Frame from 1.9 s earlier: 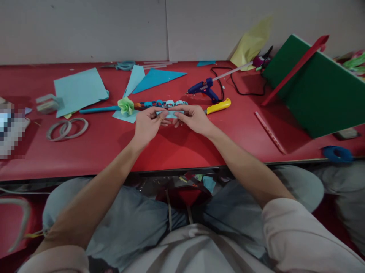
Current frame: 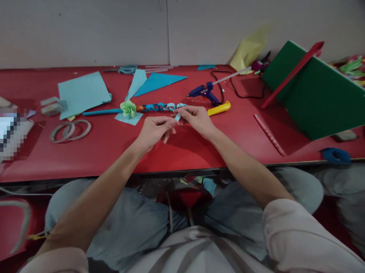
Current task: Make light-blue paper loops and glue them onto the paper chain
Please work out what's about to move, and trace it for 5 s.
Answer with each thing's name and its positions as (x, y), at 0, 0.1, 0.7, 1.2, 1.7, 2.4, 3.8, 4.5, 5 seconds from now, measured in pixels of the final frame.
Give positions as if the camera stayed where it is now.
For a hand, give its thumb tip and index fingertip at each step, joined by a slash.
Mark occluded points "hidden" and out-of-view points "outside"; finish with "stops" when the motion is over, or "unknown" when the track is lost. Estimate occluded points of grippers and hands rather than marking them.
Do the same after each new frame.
light-blue paper strip: (178, 118) (178, 120) (173, 120) (173, 121) (172, 127) (177, 118) (176, 117) (175, 115) (172, 112)
dark blue hot glue gun: (204, 91) (204, 91) (204, 91) (204, 91) (204, 91) (204, 91) (204, 91) (213, 81) (213, 81)
left hand: (178, 118)/(177, 126) (184, 124)/(181, 131) (174, 117)/(177, 122) (179, 123)/(171, 130) (176, 122)/(174, 132) (175, 119)/(173, 118) (175, 103)/(170, 113) (177, 107)/(175, 101) (170, 103)/(168, 106)
right hand: (176, 110)/(173, 114) (174, 112)/(172, 111) (175, 128)/(169, 127) (179, 126)/(175, 126) (176, 127)/(173, 124) (176, 116)/(172, 113) (209, 93)/(214, 92) (210, 89)/(213, 87) (210, 94)/(210, 90)

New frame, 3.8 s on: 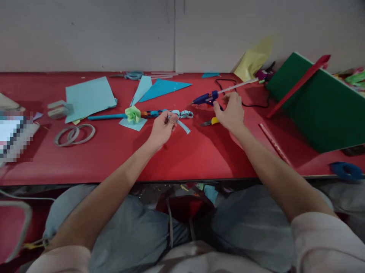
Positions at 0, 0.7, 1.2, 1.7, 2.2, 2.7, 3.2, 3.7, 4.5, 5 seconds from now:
light-blue paper strip: (181, 124) (180, 121) (177, 119) (172, 116) (177, 115) stops
dark blue hot glue gun: (208, 99) (219, 90) (220, 90) (221, 99) (216, 102) (214, 103) (216, 100) (215, 101) (213, 104) (211, 108)
left hand: (181, 111)/(176, 120) (182, 114)/(181, 107) (176, 110)/(173, 112) (177, 117)/(176, 106) (181, 110)/(180, 111) (179, 110)/(179, 113) (189, 119)/(184, 114) (186, 121)/(183, 116) (177, 113)/(179, 110) (173, 111)/(176, 110)
right hand: (215, 101)/(220, 99) (216, 96)/(219, 94) (216, 102)/(216, 98) (215, 108)/(215, 106) (213, 110)/(212, 108) (211, 110)/(212, 109) (213, 108)/(216, 105) (213, 109)/(215, 106) (209, 111)/(209, 110) (207, 115)/(204, 114)

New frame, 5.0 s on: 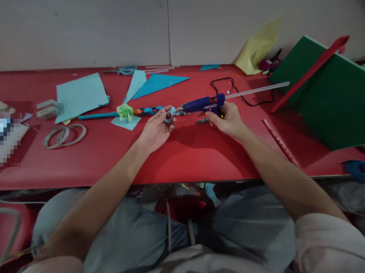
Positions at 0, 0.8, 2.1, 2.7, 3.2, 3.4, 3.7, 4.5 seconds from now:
light-blue paper strip: (170, 115) (165, 116) (169, 126) (170, 125) (173, 126) stops
dark blue hot glue gun: (206, 105) (213, 97) (212, 98) (211, 100) (210, 102) (209, 103) (206, 107) (204, 107)
left hand: (167, 108)/(170, 107) (180, 116)/(175, 112) (175, 113)/(177, 117) (176, 114)/(174, 113) (180, 118)/(174, 114) (182, 120)/(173, 116) stops
right hand: (203, 112)/(201, 111) (210, 106)/(207, 109) (210, 106)/(207, 109) (209, 107)/(206, 110) (206, 110)/(205, 113) (205, 111)/(205, 114) (201, 117)/(205, 115) (202, 116)/(203, 112)

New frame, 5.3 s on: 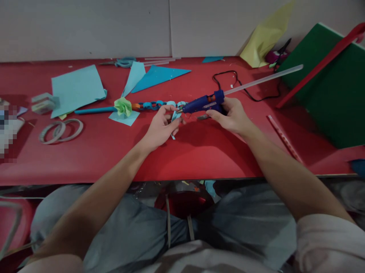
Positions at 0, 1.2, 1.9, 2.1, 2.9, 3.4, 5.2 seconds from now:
light-blue paper strip: (175, 122) (174, 121) (174, 121) (174, 121) (174, 120) (175, 120) (180, 132)
dark blue hot glue gun: (206, 102) (211, 99) (206, 101) (208, 100) (209, 100) (208, 101) (225, 85)
left hand: (186, 119)/(175, 112) (185, 118)/(173, 110) (185, 118)/(171, 113) (185, 118)/(170, 113) (184, 117)/(170, 113) (184, 117)/(170, 113) (190, 131)/(179, 125)
right hand: (203, 113)/(202, 106) (207, 108)/(208, 108) (202, 112)/(205, 107) (204, 112)/(207, 109) (205, 110)/(207, 108) (204, 112)/(207, 108) (230, 94)/(228, 87)

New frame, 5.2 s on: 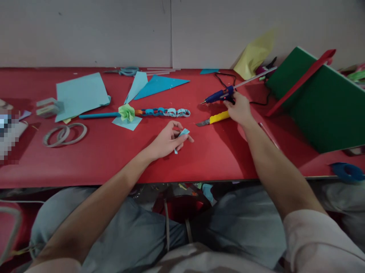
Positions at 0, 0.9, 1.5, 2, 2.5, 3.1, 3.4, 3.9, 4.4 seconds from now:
light-blue paper strip: (181, 137) (182, 131) (183, 132) (182, 134) (183, 134) (182, 133) (183, 135) (150, 110) (176, 131)
left hand: (191, 136)/(180, 131) (188, 125)/(181, 126) (191, 126)/(183, 128) (191, 126)/(185, 129) (190, 128)/(180, 125) (194, 127)/(187, 133) (192, 131)/(186, 137) (157, 102)/(154, 111) (187, 126)/(179, 134)
right hand: (225, 103)/(224, 97) (186, 125)/(186, 126) (185, 125)/(187, 127) (185, 125)/(187, 127) (184, 125)/(186, 128) (184, 126)/(185, 127) (192, 116)/(192, 123) (204, 143)/(211, 147) (208, 114)/(201, 110)

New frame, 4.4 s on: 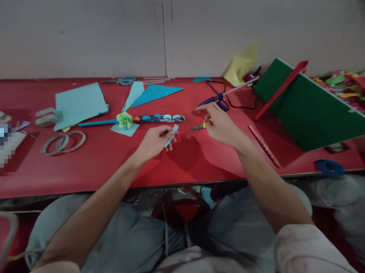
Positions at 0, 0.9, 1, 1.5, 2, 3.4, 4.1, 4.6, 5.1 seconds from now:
light-blue paper strip: (172, 135) (172, 127) (173, 129) (180, 142) (175, 139) (179, 146) (178, 146) (179, 148) (180, 150)
left hand: (181, 130)/(175, 138) (172, 126)/(171, 131) (174, 127)/(172, 132) (174, 147)/(177, 145) (179, 144)/(178, 144) (181, 139)/(178, 134) (179, 136)/(176, 137) (179, 138)/(177, 138) (181, 142)/(177, 142)
right hand: (201, 119)/(194, 116) (178, 126)/(181, 129) (179, 127)/(181, 129) (190, 143)/(190, 140) (185, 140)/(180, 136) (180, 139)/(177, 139) (181, 132)/(184, 135) (180, 138)/(181, 138) (180, 140)/(181, 141)

